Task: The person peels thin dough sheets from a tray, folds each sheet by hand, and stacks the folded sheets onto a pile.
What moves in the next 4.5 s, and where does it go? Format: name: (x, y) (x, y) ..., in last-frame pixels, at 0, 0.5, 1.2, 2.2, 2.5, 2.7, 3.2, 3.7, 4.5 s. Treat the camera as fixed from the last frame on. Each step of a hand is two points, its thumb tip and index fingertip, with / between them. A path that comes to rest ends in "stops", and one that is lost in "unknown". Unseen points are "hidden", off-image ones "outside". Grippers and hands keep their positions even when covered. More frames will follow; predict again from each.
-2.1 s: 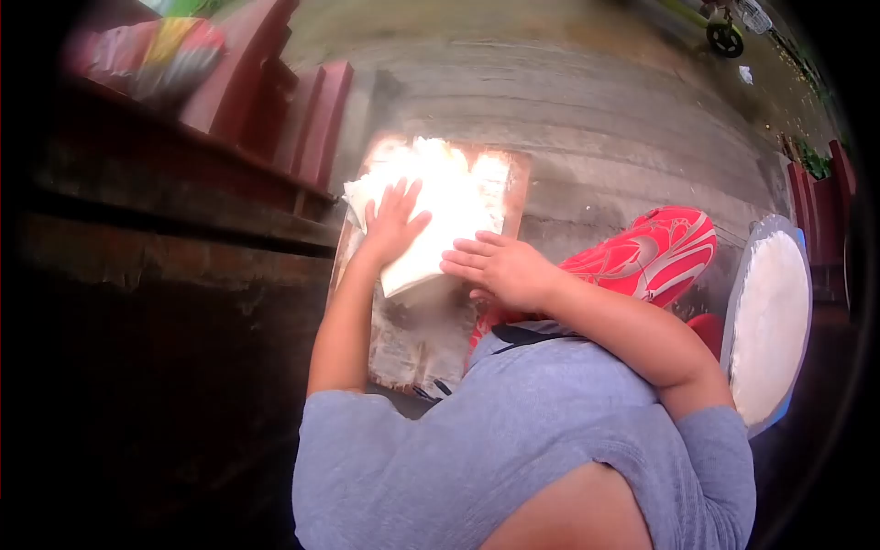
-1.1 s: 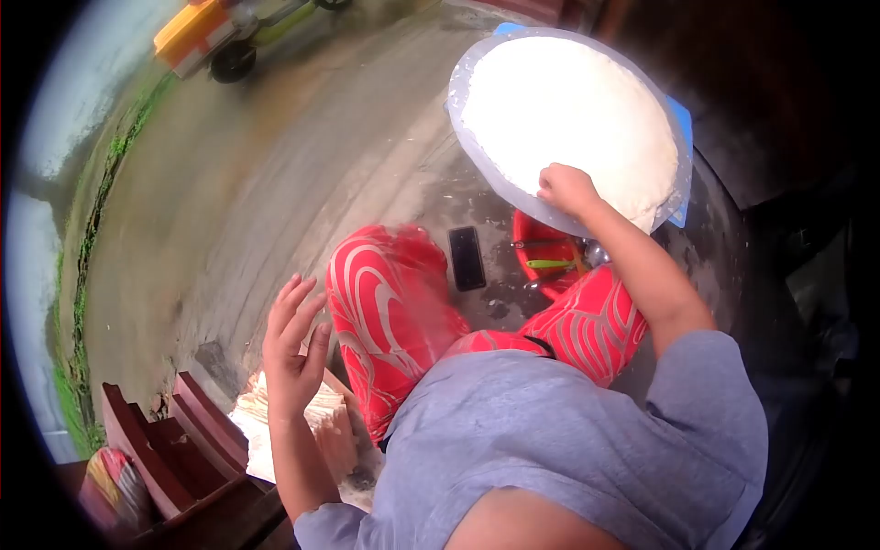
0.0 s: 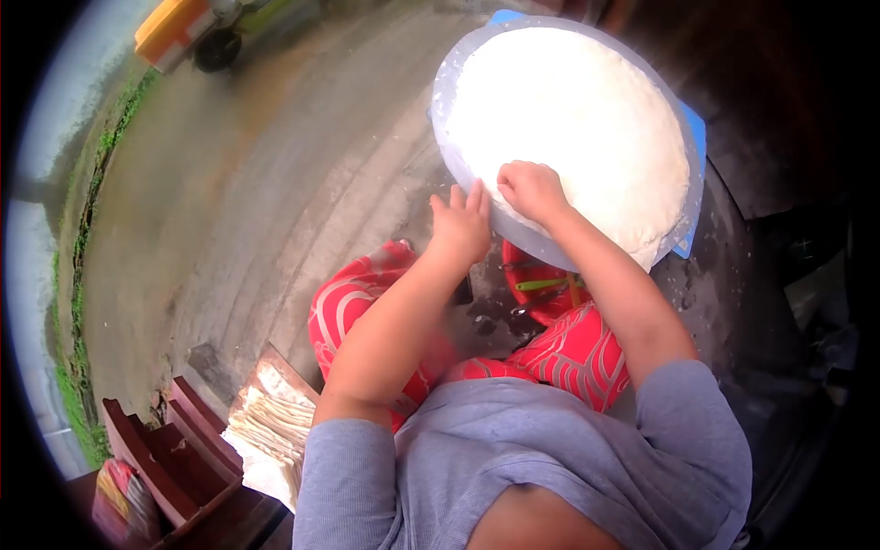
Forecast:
left hand: (484, 244)/(484, 190) (482, 225)/(485, 188) (485, 240)/(483, 188) (485, 224)/(478, 186) (487, 222)/(486, 181) (492, 224)/(499, 179) (516, 238)/(522, 201) (520, 237)/(523, 205) (570, 222)/(564, 208)
right hand: (502, 186)/(507, 183) (501, 185)/(507, 184) (502, 184)/(508, 183) (490, 173)/(500, 165) (500, 163)/(507, 160) (539, 135)/(543, 138) (495, 94)/(514, 71) (617, 96)/(613, 106) (583, 46)/(582, 58)

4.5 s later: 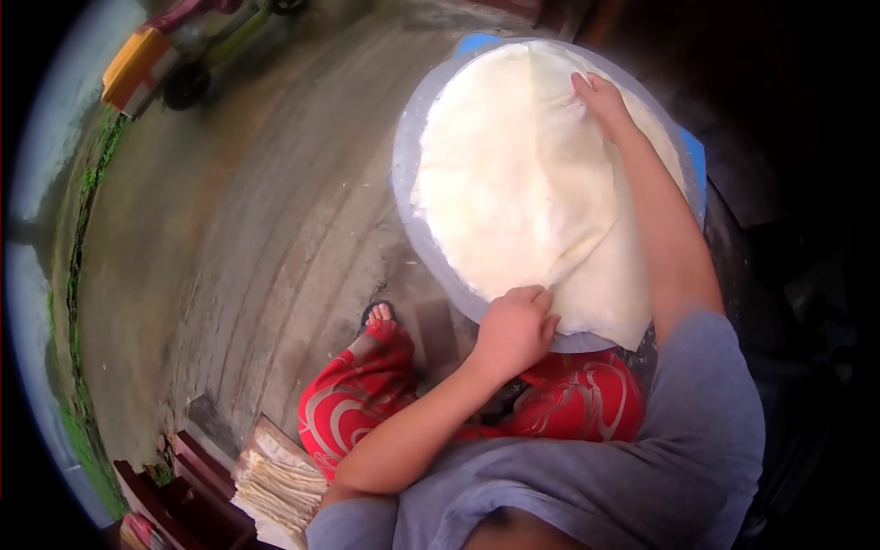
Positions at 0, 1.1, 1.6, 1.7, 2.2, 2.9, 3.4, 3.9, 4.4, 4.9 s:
thin white dough sheet: (550, 186) (765, 392) (755, 170) (709, 191) (614, 308) (598, 243) (585, 233) (601, 234) stops
left hand: (554, 319)/(548, 301) (689, 334)/(696, 306) (467, 99)/(501, 78) (465, 206)/(481, 188) (449, 370)/(466, 354) (478, 271)/(444, 243) (467, 258)/(455, 253) (508, 264)/(521, 258) (514, 281)/(522, 268) (442, 215)/(441, 207)

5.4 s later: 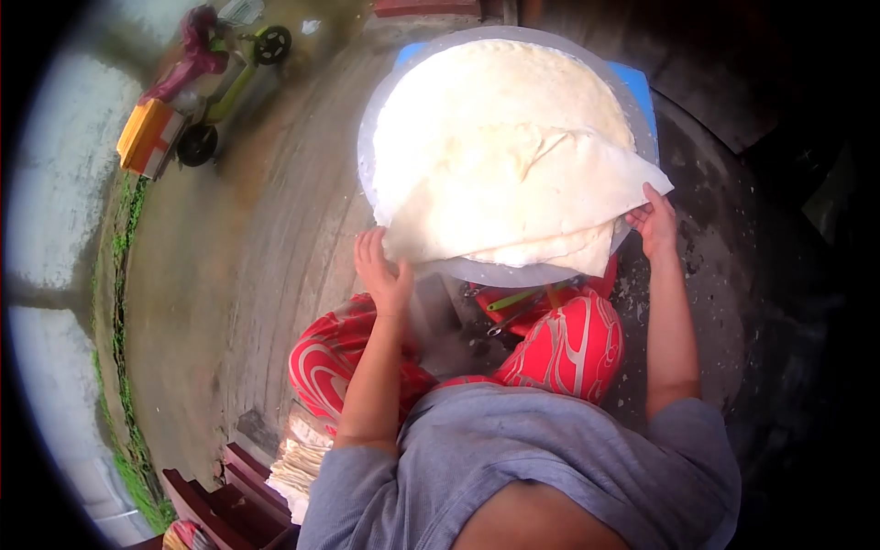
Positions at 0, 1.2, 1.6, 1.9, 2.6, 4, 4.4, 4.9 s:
thin white dough sheet: (512, 190) (533, 174) (529, 178) (530, 178) (525, 178) (504, 185) (501, 185) (534, 173)
left hand: (396, 253)/(380, 227) (406, 228)/(414, 216) (417, 207)/(391, 178) (419, 171)/(418, 174) (410, 230)/(406, 232) (437, 245)/(399, 240) (411, 242)/(410, 250) (531, 193)/(527, 188)
right hand: (651, 188)/(649, 184) (663, 192)/(658, 188) (659, 201)/(657, 196) (659, 200)/(658, 195) (659, 201)/(657, 198) (547, 215)/(544, 184) (537, 233)/(530, 204) (578, 177)/(565, 177)

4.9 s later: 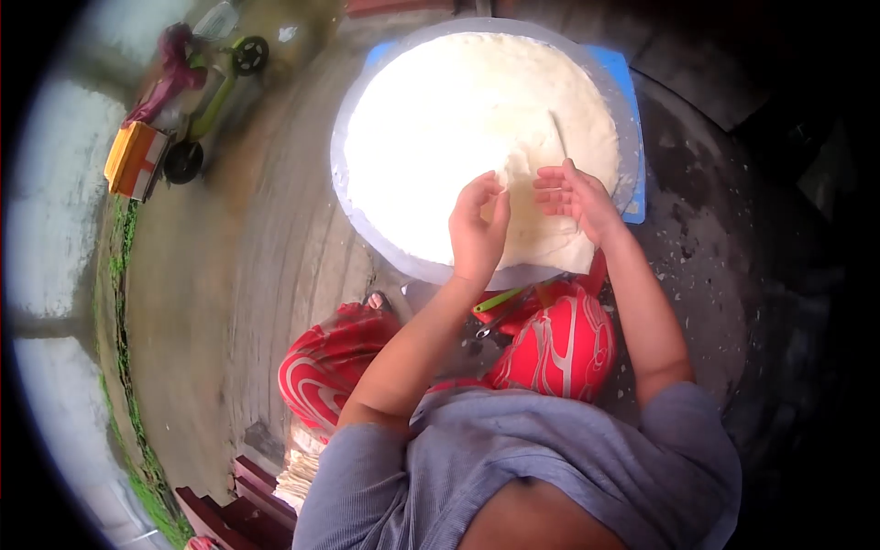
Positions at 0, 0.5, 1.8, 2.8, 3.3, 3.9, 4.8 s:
thin white dough sheet: (506, 172) (512, 176) (512, 175) (500, 172) (258, 445) (286, 533) (307, 511)
left hand: (503, 194)/(499, 189) (506, 202)/(492, 165) (490, 191)/(477, 158) (437, 324)/(435, 299) (251, 493)/(270, 446) outside/(290, 542) (296, 492)/(285, 485)
right hand: (554, 172)/(541, 172) (561, 208)/(562, 186) (540, 189)/(547, 173) (533, 179)/(543, 162) (228, 482)/(205, 422) (279, 532)/(270, 519) (342, 530)/(328, 528)

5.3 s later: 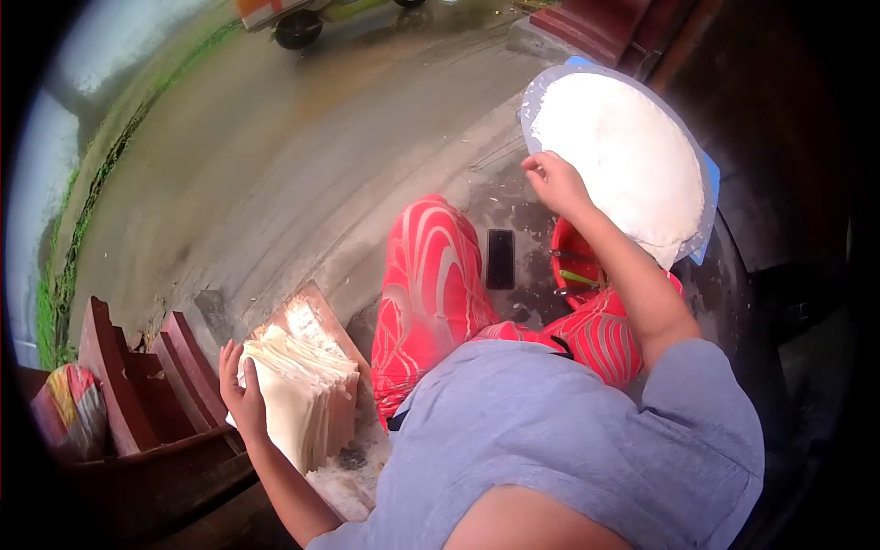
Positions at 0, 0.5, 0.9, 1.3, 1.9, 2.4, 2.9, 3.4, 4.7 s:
thin white dough sheet: (619, 162) (619, 162) (624, 158) (625, 157) (616, 160) (613, 146) (631, 151) (733, 158) (711, 99)
left hand: (248, 360)/(242, 345) (431, 218)/(436, 198) (580, 210)/(584, 195) (584, 220)/(586, 192) (573, 231)/(584, 193) (581, 218)/(583, 193) (584, 230)/(584, 196) (670, 253)/(671, 204) (621, 38)/(640, 34)
right hand: (531, 174)/(529, 168) (601, 212)/(605, 203) (599, 207)/(600, 202) (608, 185)/(611, 183) (645, 155)/(645, 162) (560, 125)/(571, 118) (689, 127)/(682, 133) (801, 134)/(789, 131) (795, 142)/(790, 130)

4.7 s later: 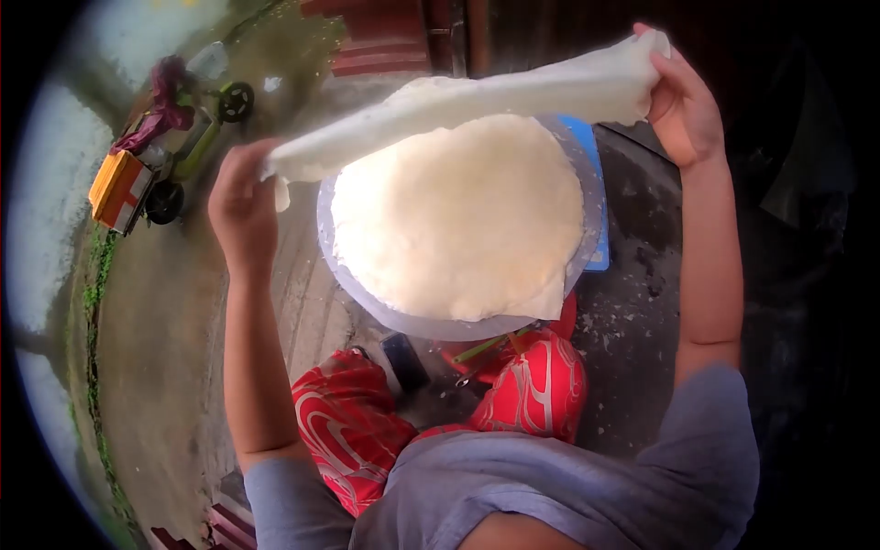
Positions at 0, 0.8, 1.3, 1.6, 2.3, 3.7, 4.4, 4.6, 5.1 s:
thin white dough sheet: (467, 104) (462, 228) (453, 221) (455, 223) (459, 224) (426, 232) (458, 226) stops
left hand: (268, 178)/(278, 149) (357, 302)/(363, 293) (418, 307)/(411, 273) (415, 303)/(412, 279) (531, 289)/(520, 251) (356, 268)/(353, 272) (422, 236)/(425, 225) (425, 218)/(425, 206) (413, 194)/(413, 197)
right hand: (659, 51)/(638, 34) (587, 207)/(586, 191) (520, 244)/(516, 225) (580, 217)/(588, 233) (578, 205)/(579, 208) (485, 248)/(479, 237) (498, 252)/(496, 239) (503, 252)/(510, 229) (498, 233)/(506, 215)

